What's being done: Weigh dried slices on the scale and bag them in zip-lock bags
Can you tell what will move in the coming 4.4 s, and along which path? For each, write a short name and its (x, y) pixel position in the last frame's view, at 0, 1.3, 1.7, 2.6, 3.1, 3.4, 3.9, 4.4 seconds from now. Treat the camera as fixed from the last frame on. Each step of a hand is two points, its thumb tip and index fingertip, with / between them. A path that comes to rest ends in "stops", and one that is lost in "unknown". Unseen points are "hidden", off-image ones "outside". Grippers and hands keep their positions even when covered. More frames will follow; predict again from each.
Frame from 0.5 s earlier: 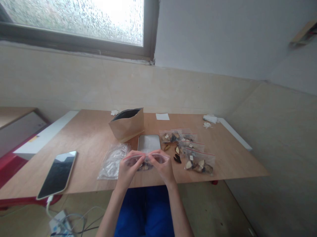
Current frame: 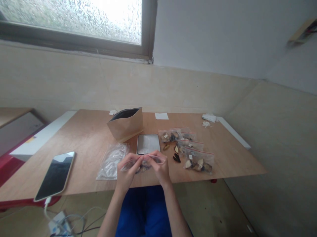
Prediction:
zip-lock bag of dried slices: (143, 164) (116, 160) (114, 160) (119, 159) (144, 161) (163, 156) (173, 142) (173, 144)
bunch of dark dried slices: (176, 155) hidden (146, 145) (150, 143) stops
brown dried slice: (166, 147) (166, 147) (166, 147) (157, 138) (155, 139) stops
left hand: (143, 158)/(142, 160) (87, 156)/(111, 156) (84, 158)/(108, 157) (90, 156)/(112, 154) (121, 151)/(139, 154) (141, 150)/(154, 155) (114, 139)/(116, 134) (119, 111)/(117, 107)
right hand: (146, 155)/(146, 159) (164, 142)/(159, 139) (146, 141)/(144, 139) (155, 138)/(155, 135) (158, 154)/(151, 154) (175, 147)/(171, 150) (184, 137)/(185, 136) (188, 156)/(198, 153)

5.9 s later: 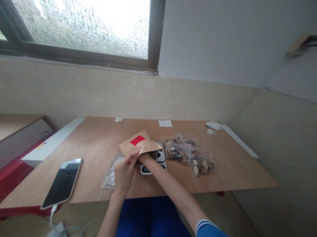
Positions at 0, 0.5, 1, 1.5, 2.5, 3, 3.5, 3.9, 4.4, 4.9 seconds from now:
brown paper pouch: (139, 145) (138, 143) (136, 140) (127, 139) (131, 141) (133, 142) (133, 142) stops
orange-brown dried slice: hidden hidden (157, 152) (149, 157) (149, 156) (145, 170) (145, 170) (145, 170) (145, 166) (148, 157)
tan dried slice: hidden hidden hidden hidden (150, 151) (155, 145) (151, 154) (152, 157) stops
left hand: (137, 156)/(139, 152) (135, 151)/(136, 148) (125, 142)/(124, 141) (113, 142)/(113, 142) (119, 145)/(119, 144) (121, 145)/(120, 144) stops

